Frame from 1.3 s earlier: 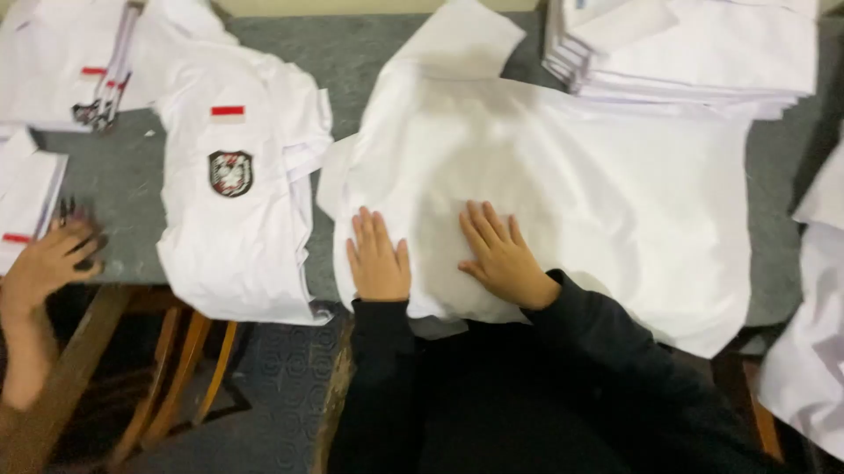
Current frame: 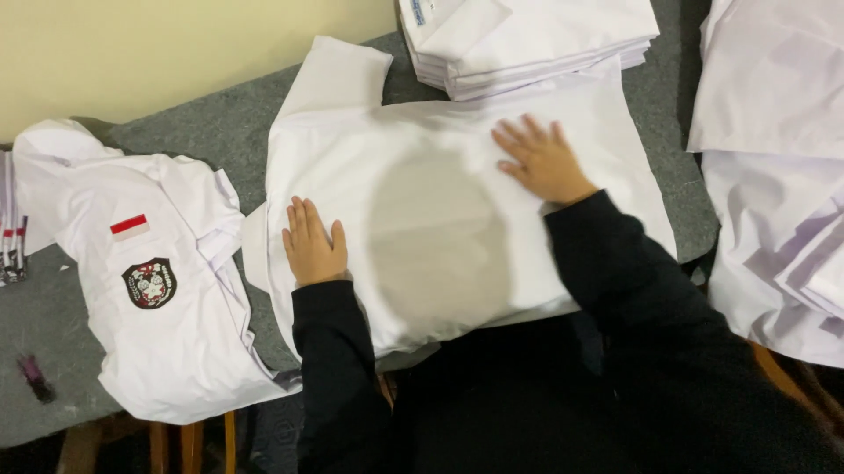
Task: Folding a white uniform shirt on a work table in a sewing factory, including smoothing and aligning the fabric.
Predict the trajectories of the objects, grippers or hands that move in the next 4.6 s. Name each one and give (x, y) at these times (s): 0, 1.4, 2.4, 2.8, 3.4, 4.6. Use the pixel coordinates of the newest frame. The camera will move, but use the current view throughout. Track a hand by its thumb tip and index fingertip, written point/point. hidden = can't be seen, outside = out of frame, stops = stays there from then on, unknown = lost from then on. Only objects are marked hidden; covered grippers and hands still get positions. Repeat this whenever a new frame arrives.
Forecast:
left hand: (338, 224)/(307, 202) (276, 161)/(273, 166) (362, 244)/(335, 225) (362, 260)/(326, 236) (261, 220)/(252, 208) (251, 119)/(244, 118)
right hand: (499, 165)/(493, 132) (621, 63)/(631, 65) (502, 225)/(506, 180) (587, 209)/(612, 178) (642, 155)/(657, 133) (662, 50)/(667, 58)

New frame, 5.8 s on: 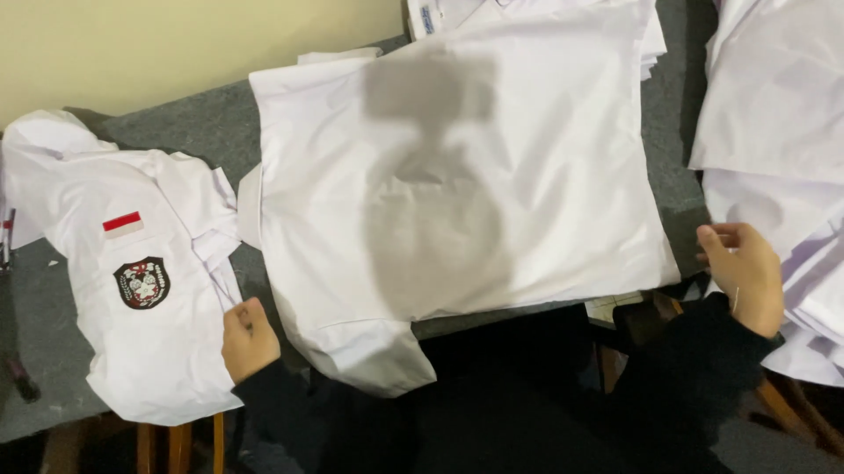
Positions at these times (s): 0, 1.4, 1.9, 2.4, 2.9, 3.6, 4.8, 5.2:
left hand: (250, 301)/(250, 308) (280, 321)/(274, 333) (343, 298)/(337, 283) (433, 291)/(404, 253) (405, 277)/(384, 251) (402, 275)/(373, 246) (399, 282)/(373, 251) (372, 216)/(387, 185)
right hand: (708, 229)/(711, 234) (673, 263)/(684, 258) (587, 245)/(590, 228) (459, 291)/(465, 249) (514, 244)/(524, 219) (420, 234)/(428, 235) (739, 177)/(745, 180) (460, 206)/(423, 193)

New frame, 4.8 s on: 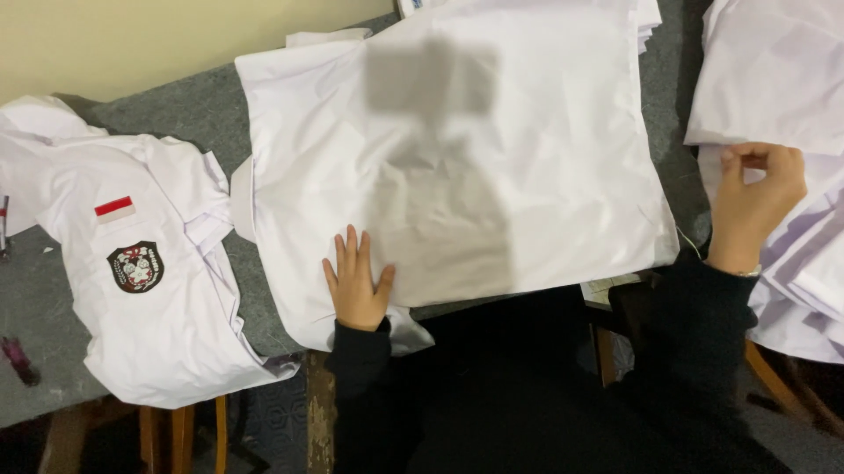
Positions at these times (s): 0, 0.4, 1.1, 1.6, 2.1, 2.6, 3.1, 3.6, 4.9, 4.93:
left hand: (391, 265)/(365, 235) (362, 198)/(377, 168) (315, 210)/(334, 183) (289, 215)/(305, 186) (274, 227)/(286, 198) (371, 185)/(386, 169) (250, 236)/(272, 211) (275, 254)/(269, 227) (251, 302)/(249, 284) (248, 304)/(243, 290)
right hand: (733, 154)/(737, 156) (448, 186)/(412, 174) (682, 131)/(651, 120) (673, 119)/(660, 105) (662, 135)/(689, 105) (468, 167)/(456, 156) (626, 156)/(607, 145) (604, 190)/(613, 157) (682, 212)/(671, 195) (681, 212)/(668, 195)

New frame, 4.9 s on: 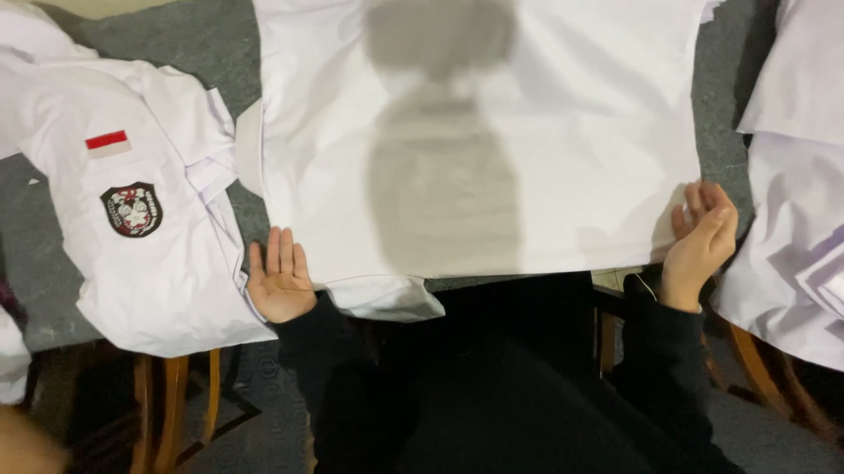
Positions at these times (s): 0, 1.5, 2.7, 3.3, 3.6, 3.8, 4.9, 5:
white short-sleeved uniform shirt: (479, 132) (480, 139) (481, 140) (484, 151) (484, 151) (482, 151) (480, 140) (479, 138)
left hand: (254, 263)/(247, 247) (289, 274)/(286, 287) (288, 268)/(302, 257) (283, 287)/(294, 278) (269, 259)/(284, 256) (266, 240)/(280, 238) (277, 236)/(288, 228) (277, 232)/(285, 227)
right hand: (728, 209)/(714, 189) (701, 249)/(709, 256) (739, 238)/(695, 214) (751, 260)/(715, 242) (734, 215)/(726, 212) (727, 203)/(740, 206) (711, 181)/(718, 186) (708, 177)/(717, 183)

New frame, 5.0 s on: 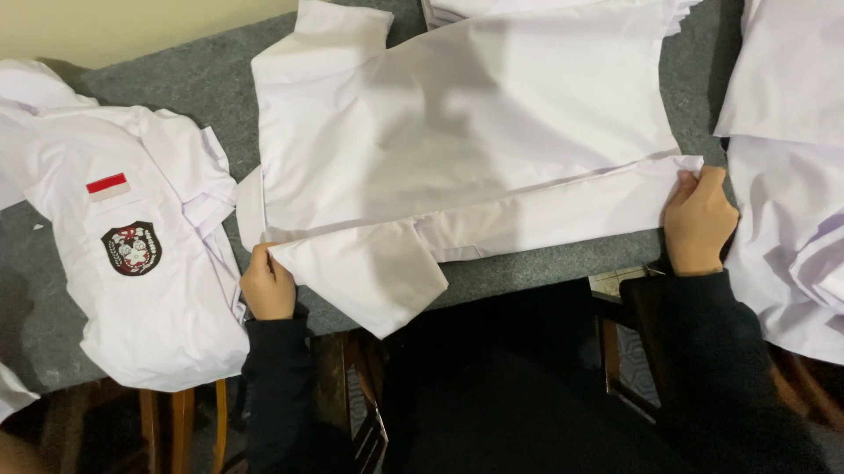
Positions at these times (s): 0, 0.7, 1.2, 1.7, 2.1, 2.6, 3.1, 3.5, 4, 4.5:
left hand: (271, 256)/(279, 251) (276, 256)/(281, 252) (257, 182)/(245, 192) (269, 179)/(251, 183) (275, 183)/(263, 166) (431, 256)/(434, 221) (428, 253)/(434, 219) (372, 245)/(378, 212) (277, 261)/(295, 232) (260, 237)/(272, 224)
right hand: (690, 175)/(699, 180) (677, 173)/(700, 159) (649, 94)/(664, 94) (661, 92)/(672, 100) (655, 97)/(683, 76) (473, 263)/(465, 211) (618, 207)/(629, 162) (619, 208)/(631, 160) (625, 183)/(624, 166) (642, 161)/(648, 164)

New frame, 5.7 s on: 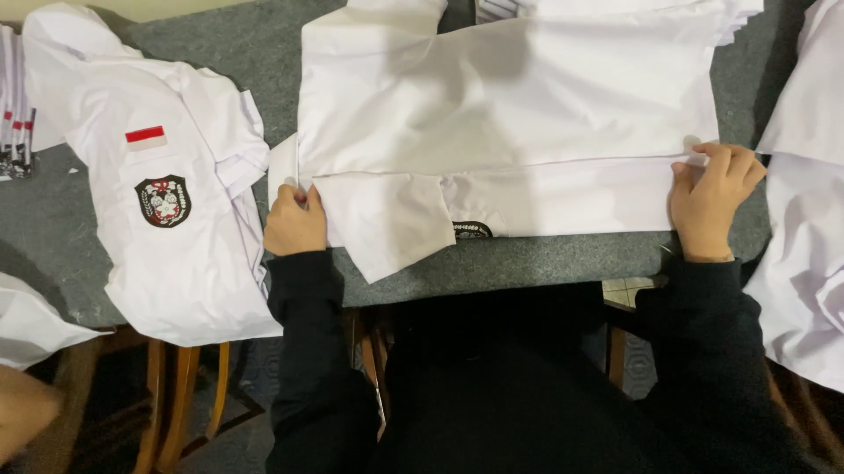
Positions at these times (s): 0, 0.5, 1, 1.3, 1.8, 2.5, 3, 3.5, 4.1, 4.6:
white short-sleeved uniform shirt: (504, 134) (501, 134) (496, 139) (501, 136) (503, 138) (498, 160) stops
left hand: (312, 189)/(300, 204) (300, 187)/(293, 208) (280, 235)/(276, 250) (301, 234)/(298, 255) (299, 233)/(297, 250) (330, 259)/(327, 253) (485, 245)/(480, 213) stops
right hand: (680, 159)/(700, 154) (711, 172)/(725, 159) (808, 198)/(809, 198) (733, 227)/(745, 225) (727, 209)/(742, 214) (696, 215)/(718, 200) (485, 246)/(481, 211) (524, 242)/(534, 198) (611, 229)/(622, 186) (669, 205)/(698, 166)

